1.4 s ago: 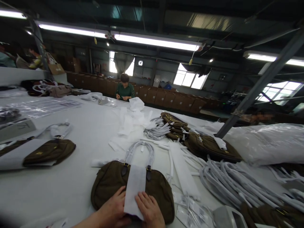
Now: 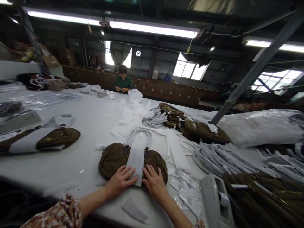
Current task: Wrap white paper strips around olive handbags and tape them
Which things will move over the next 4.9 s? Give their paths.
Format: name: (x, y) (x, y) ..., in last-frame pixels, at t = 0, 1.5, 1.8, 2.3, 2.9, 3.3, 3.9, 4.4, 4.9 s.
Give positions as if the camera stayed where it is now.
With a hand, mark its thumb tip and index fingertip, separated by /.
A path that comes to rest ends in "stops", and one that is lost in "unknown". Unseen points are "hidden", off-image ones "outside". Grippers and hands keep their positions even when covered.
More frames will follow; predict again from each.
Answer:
white paper strip: (136, 163) (134, 168) (134, 170) (134, 170) (136, 166) (136, 165) (135, 164) stops
left hand: (128, 181)/(137, 178) (127, 183)/(132, 179) (125, 185)/(132, 180) (126, 185)/(132, 179) (128, 178)/(131, 176) (130, 169)/(128, 163) (128, 169)/(133, 166) (136, 177)/(138, 167) (139, 185)/(138, 168)
right hand: (143, 182)/(142, 171) (130, 207)/(126, 197) (129, 213)/(123, 208) (147, 199)/(133, 185) (139, 177)/(140, 182) (141, 165)/(141, 170) (141, 163)/(142, 168) stops

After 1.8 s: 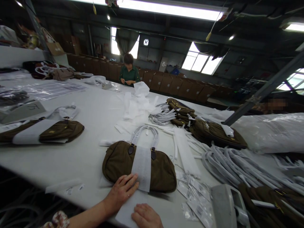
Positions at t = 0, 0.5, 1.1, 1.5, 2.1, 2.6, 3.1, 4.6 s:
white paper strip: (141, 174) (141, 174) (143, 169) (143, 169) (142, 166) (142, 165) (142, 164) (141, 167)
left hand: (131, 189)/(139, 184) (132, 189)/(139, 183) (135, 182)/(137, 180) (136, 172)/(135, 165) (135, 172)/(139, 168) (142, 181)/(145, 170) (146, 189)/(145, 170) (138, 183)/(145, 173)
right hand: (136, 225)/(129, 217) (155, 209)/(140, 192) (147, 182)/(148, 188) (149, 169)/(149, 174) (149, 166)/(150, 171) (149, 165)/(150, 170) (149, 165)/(150, 169) outside

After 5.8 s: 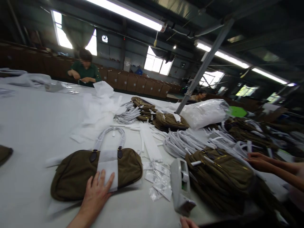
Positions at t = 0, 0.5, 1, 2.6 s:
left hand: (107, 188)/(114, 174) (117, 188)/(116, 170) (118, 184)/(116, 170) (112, 187)/(114, 173)

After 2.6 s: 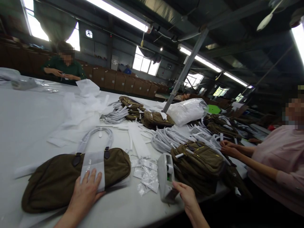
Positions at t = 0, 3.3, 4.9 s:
olive handbag with wrapped handles: (80, 177) (69, 151) hidden
white paper strip: (93, 170) (79, 158) hidden
left hand: (99, 187)/(101, 173) (68, 150)/(53, 142) unknown

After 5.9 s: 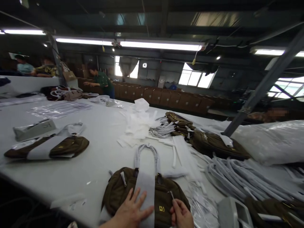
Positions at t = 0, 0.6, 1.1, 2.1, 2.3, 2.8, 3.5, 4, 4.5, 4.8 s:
olive handbag with wrapped handles: (145, 198) (144, 200) (144, 200) (145, 192) stops
left hand: outside/(154, 208) (148, 209)/(148, 213) (137, 187)/(135, 193) (139, 167)/(138, 166) (138, 166)/(136, 166) (137, 161)/(137, 157) (136, 165)/(137, 159) (136, 164)/(135, 167) stops
right hand: (174, 200)/(172, 202) (153, 211)/(152, 213) (146, 198)/(146, 206) (140, 167)/(137, 170) (139, 166)/(137, 170) (136, 163)/(134, 165) (137, 162)/(137, 167) stops

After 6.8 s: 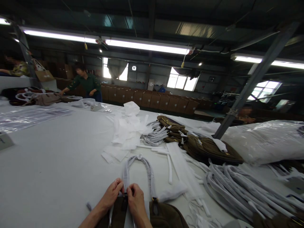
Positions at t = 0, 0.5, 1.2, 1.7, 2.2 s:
white barcode hang tag: hidden (139, 211) (139, 205) (129, 184) (109, 194)
left hand: (125, 181)/(123, 188) (122, 183)/(123, 180) (119, 183)/(118, 175) (119, 178)/(119, 173) (106, 193)/(106, 178)
right hand: (130, 186)/(128, 191) (153, 214)/(137, 202) (147, 212)/(138, 208) (129, 181)/(128, 183) (157, 182)/(156, 175)

